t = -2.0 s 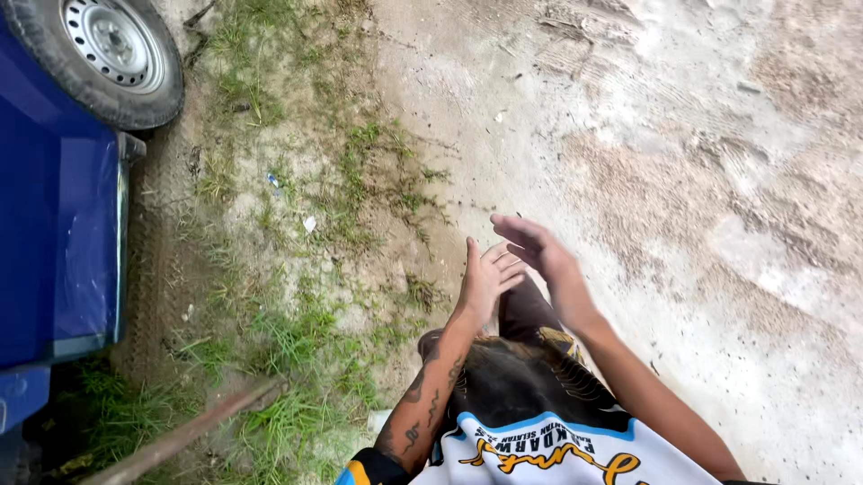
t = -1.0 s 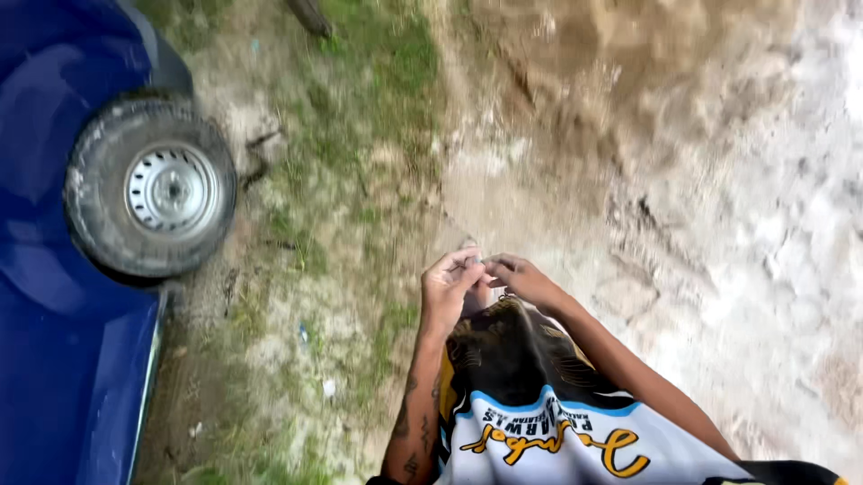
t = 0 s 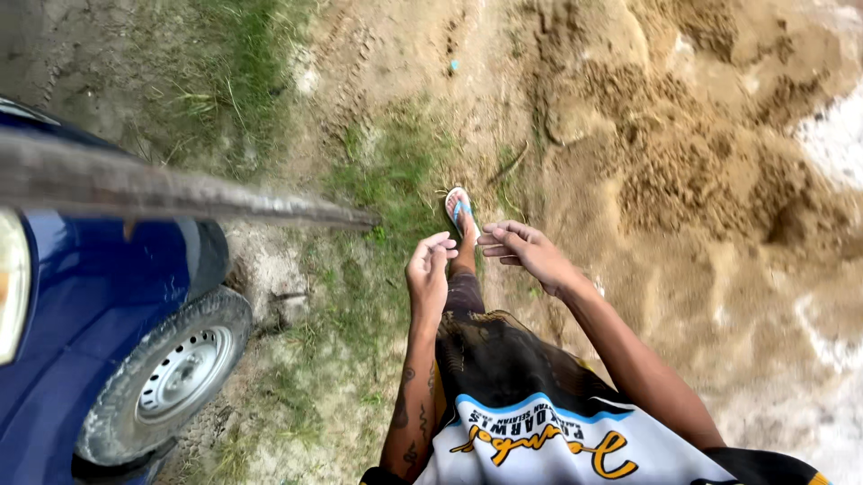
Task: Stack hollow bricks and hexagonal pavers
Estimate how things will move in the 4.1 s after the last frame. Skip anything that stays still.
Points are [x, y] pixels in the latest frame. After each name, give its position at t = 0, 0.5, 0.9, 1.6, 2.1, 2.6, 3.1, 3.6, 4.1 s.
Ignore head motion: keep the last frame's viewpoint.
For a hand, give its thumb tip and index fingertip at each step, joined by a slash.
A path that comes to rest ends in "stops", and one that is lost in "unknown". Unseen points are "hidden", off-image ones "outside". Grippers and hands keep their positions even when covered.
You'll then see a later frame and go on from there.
left hand: [444, 249]/[450, 234] outside outside outside outside outside outside outside outside
right hand: [493, 232]/[481, 232] outside outside outside outside outside outside outside outside

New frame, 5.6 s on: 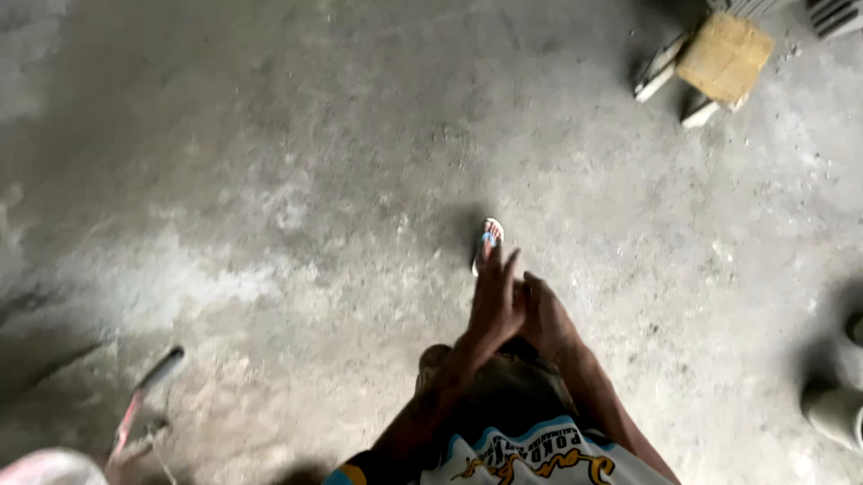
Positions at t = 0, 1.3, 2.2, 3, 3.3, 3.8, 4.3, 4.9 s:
left hand: [529, 283]/[516, 246] outside outside outside outside outside outside outside
right hand: [525, 267]/[497, 263] outside outside outside outside outside outside outside

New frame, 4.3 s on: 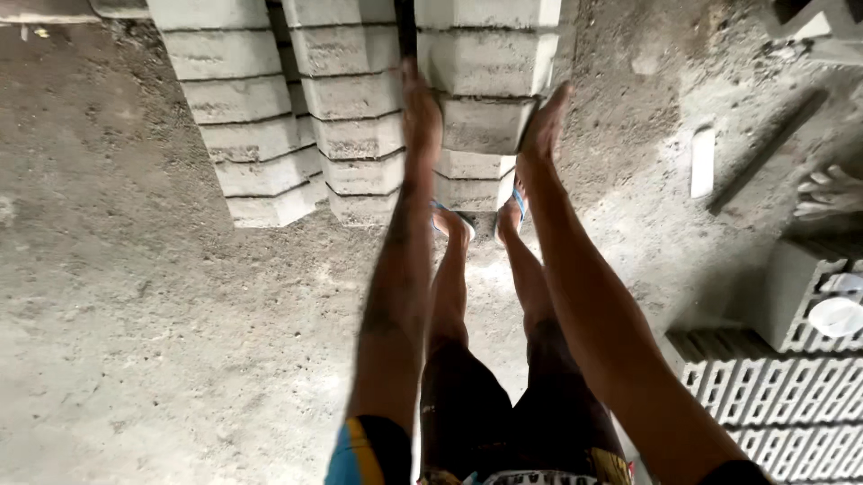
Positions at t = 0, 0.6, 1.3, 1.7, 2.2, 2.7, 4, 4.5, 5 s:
small stack of grey hexagonal pavers: [484, 105] [478, 155] outside outside outside outside outside outside outside
left hand: [407, 88]/[397, 65] [419, 123]/[424, 154] outside outside outside outside outside outside outside
right hand: [578, 81]/[573, 74] [533, 115]/[518, 147] outside outside outside outside outside outside outside

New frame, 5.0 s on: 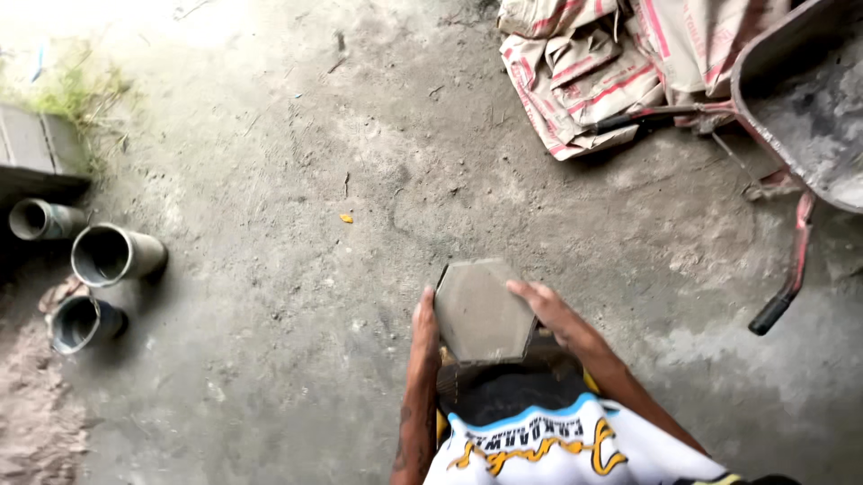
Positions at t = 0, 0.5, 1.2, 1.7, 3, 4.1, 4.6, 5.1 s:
small stack of grey hexagonal pavers: [484, 311] [447, 56] outside outside outside outside outside outside
left hand: [427, 288]/[441, 297] [401, 49]/[417, 66] outside outside outside outside outside outside
right hand: [504, 277]/[505, 290] [455, 4]/[463, 38] outside outside outside outside outside outside

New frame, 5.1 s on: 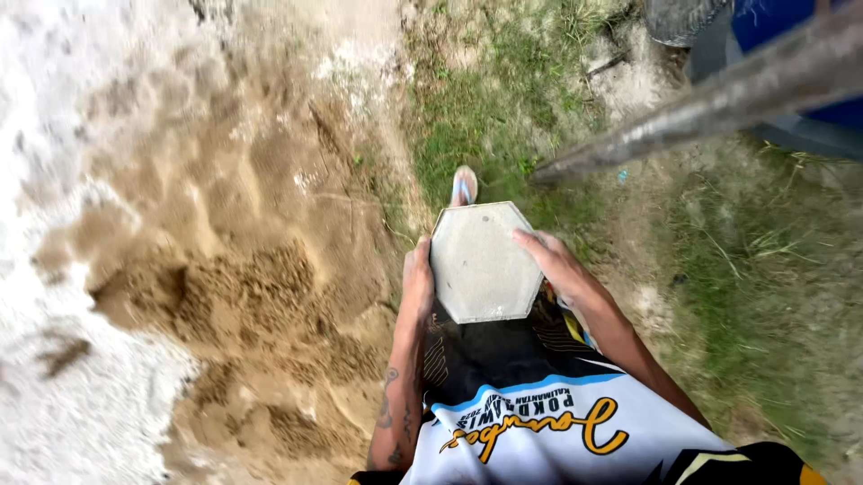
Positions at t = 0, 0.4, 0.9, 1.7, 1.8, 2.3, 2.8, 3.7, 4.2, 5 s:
small stack of grey hexagonal pavers: [485, 261] outside outside outside outside outside outside outside outside outside
left hand: [424, 241]/[435, 256] outside outside outside outside outside outside outside outside outside
right hand: [501, 226]/[523, 231] outside outside outside outside outside outside outside outside outside

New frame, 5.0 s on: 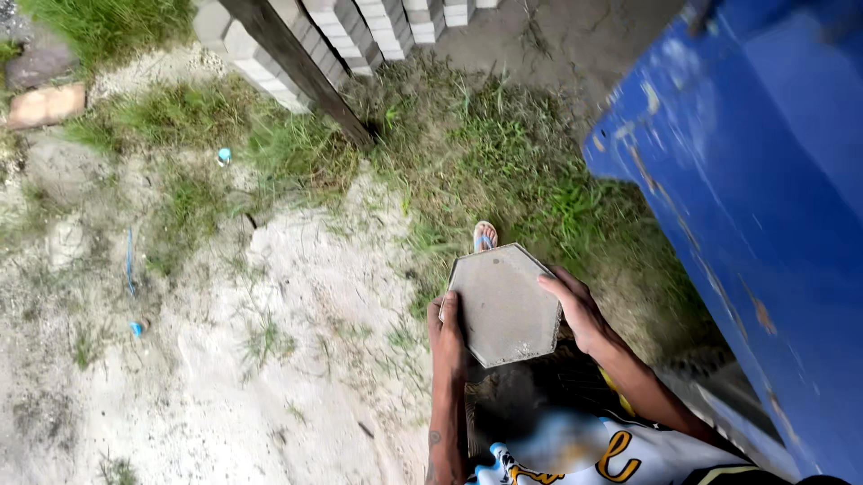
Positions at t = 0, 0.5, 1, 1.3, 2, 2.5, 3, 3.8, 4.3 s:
small stack of grey hexagonal pavers: [504, 306] [468, 37] outside outside outside hidden hidden hidden hidden
left hand: [448, 293]/[455, 302] [427, 47]/[428, 74] outside outside outside unknown
right hand: [537, 280]/[534, 271] [504, 11]/[512, 38] outside outside outside unknown

